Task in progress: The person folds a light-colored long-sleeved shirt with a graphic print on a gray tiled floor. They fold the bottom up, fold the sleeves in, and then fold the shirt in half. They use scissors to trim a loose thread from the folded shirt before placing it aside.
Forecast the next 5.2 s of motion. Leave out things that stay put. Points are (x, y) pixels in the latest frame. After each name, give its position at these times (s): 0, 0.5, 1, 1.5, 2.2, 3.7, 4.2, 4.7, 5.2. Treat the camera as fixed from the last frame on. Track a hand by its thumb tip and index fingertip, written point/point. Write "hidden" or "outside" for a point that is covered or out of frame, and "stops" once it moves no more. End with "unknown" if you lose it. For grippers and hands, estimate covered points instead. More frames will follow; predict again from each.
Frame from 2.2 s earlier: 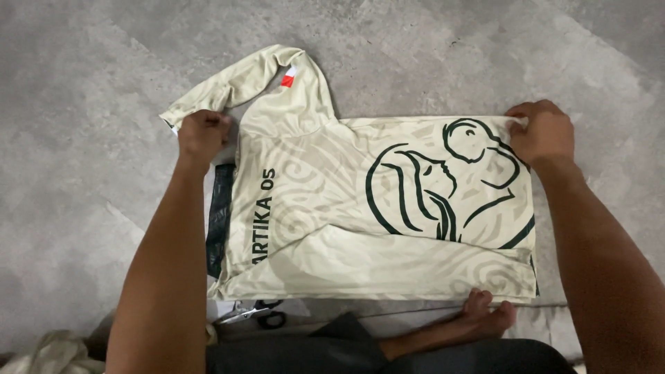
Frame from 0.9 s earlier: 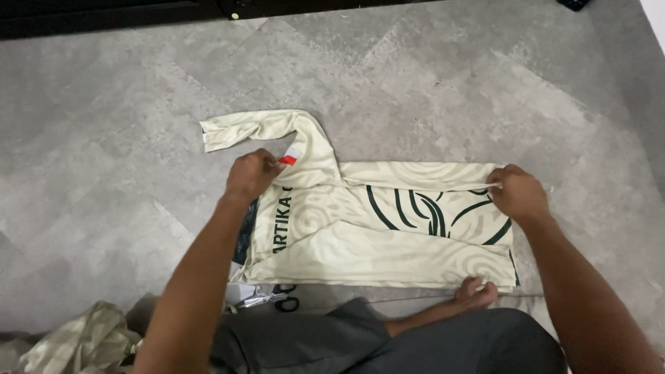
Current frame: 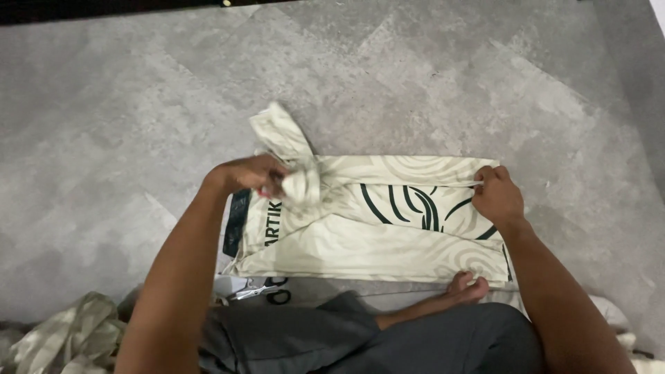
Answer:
left hand: (280, 195)/(280, 191) (312, 169)/(296, 159) (286, 191)/(279, 186) (256, 162)/(255, 167) (259, 157)/(254, 154) (236, 149)/(233, 156) (263, 187)/(243, 179) (266, 197)/(243, 175) (257, 195)/(270, 193)
right hand: (477, 190)/(478, 182) (479, 191)/(481, 183) (478, 191)/(478, 184) (487, 187)/(483, 178) (486, 195)/(483, 187) (471, 176)/(486, 162) (469, 196)/(470, 188) (477, 200)/(470, 191) (483, 198)/(475, 191)

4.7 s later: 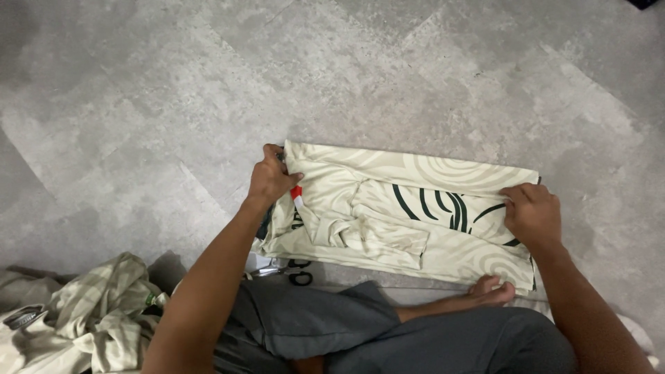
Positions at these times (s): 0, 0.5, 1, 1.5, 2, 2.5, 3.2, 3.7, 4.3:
left hand: (301, 177)/(280, 154) (291, 175)/(304, 174) (316, 176)/(313, 155) (324, 182)/(308, 148) (294, 149)/(290, 131) (290, 142)/(288, 143) (335, 164)/(328, 138) (337, 174)/(320, 136) (333, 170)/(329, 140)
right hand: (511, 202)/(504, 192) (517, 201)/(509, 193) (483, 196)/(485, 172) (485, 197)/(498, 169) (506, 185)/(524, 166) (530, 171)/(534, 170) (477, 177)/(481, 151) (477, 183)/(487, 155) (479, 188)/(502, 156)

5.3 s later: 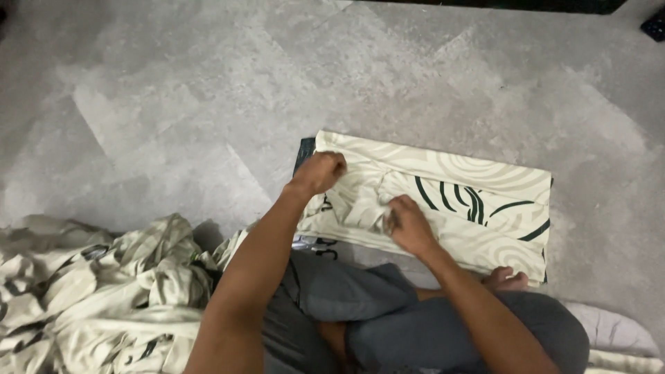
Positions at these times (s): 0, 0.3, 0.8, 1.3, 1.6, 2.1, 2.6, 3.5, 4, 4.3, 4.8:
left hand: (342, 171)/(344, 168) (365, 226)/(369, 202) (354, 199)/(348, 192) (344, 166)/(335, 150) (334, 154)/(335, 147) (333, 157)/(336, 152) (333, 158)/(336, 150) (333, 158)/(331, 140) stops
right hand: (387, 222)/(385, 209) (392, 218)/(393, 211) (425, 206)/(421, 200) (421, 208)/(417, 204) (468, 184)/(466, 175) (444, 206)/(447, 198) (465, 168)/(461, 166) (505, 169)/(511, 179) (508, 181)/(520, 182) (528, 176)/(542, 179) (559, 182)/(558, 184)

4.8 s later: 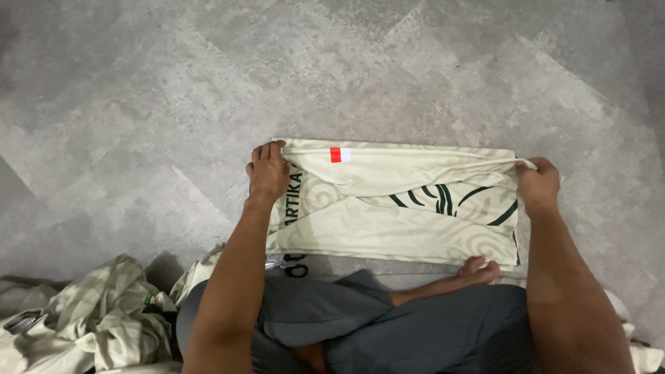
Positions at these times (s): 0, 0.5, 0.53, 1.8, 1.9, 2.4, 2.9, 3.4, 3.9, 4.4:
left hand: (285, 164)/(282, 145) (288, 166)/(282, 145) (289, 167)/(282, 145) (296, 170)/(286, 151) (296, 170)/(287, 151) (298, 172)/(288, 152) (299, 170)/(289, 150) (305, 165)/(289, 151) (312, 175)/(296, 163) (311, 175)/(295, 164)
right hand: (520, 164)/(519, 166) (513, 173)/(528, 155) (518, 173)/(534, 154) (529, 178)/(543, 165) (536, 177)/(545, 167) (516, 182)/(521, 181) (531, 177)/(525, 168) (469, 167)/(468, 153) (352, 214)/(345, 201) (352, 205)/(354, 204)

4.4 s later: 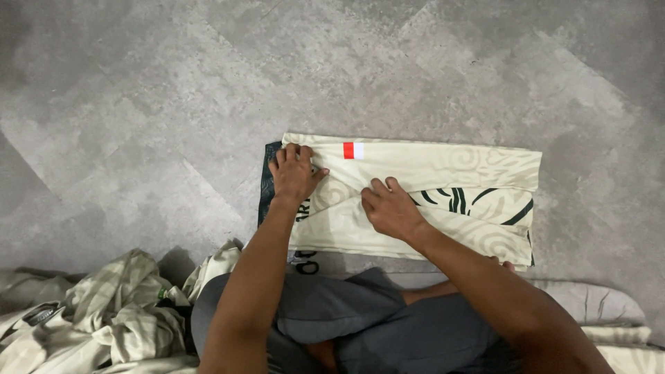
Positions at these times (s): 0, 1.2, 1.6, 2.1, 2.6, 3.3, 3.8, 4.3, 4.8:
cream long-sleeved shirt with dark graphic print and red-white flag patch: (404, 198) (404, 200) (399, 201) (398, 199) (397, 199) (401, 197) (400, 200) (402, 201) (384, 200)
left hand: (324, 171)/(309, 159) (336, 169)/(317, 144) (345, 171)/(318, 144) (372, 202)/(375, 186) (366, 195)/(366, 189) (345, 172)/(330, 139) (344, 175)/(319, 139) (338, 171)/(316, 137) (326, 165)/(293, 134)
right hand: (366, 201)/(368, 201) (401, 182)/(409, 154) (454, 170)/(487, 150) (526, 180)/(534, 187) (546, 186)/(542, 190) (449, 173)/(457, 149) (481, 173)/(498, 152) (484, 169)/(499, 151) (517, 179)/(527, 162)

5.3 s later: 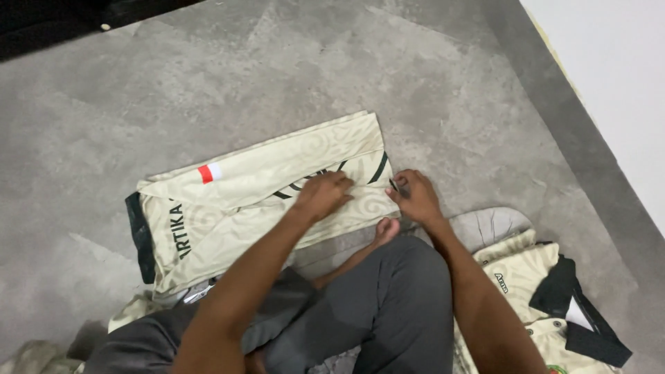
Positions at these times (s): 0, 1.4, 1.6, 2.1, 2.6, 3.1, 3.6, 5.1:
cream long-sleeved shirt with dark graphic print and red-white flag patch: (267, 204) (272, 199) (273, 199) (274, 199) (273, 200) (274, 200) (274, 200) (286, 195)
left hand: (350, 200)/(351, 185) (384, 189)/(387, 187) (383, 185)/(384, 182) (384, 189)/(390, 191) (382, 192)/(386, 173) (387, 182)/(390, 169) (387, 184)/(390, 175) (384, 121)/(387, 121)
right hand: (387, 193)/(394, 180) (391, 194)/(391, 194) (387, 198)/(391, 194) (387, 198)/(394, 200) (387, 200)/(396, 203) (389, 202)/(397, 203) (393, 198)/(400, 192) (405, 182)/(412, 177)

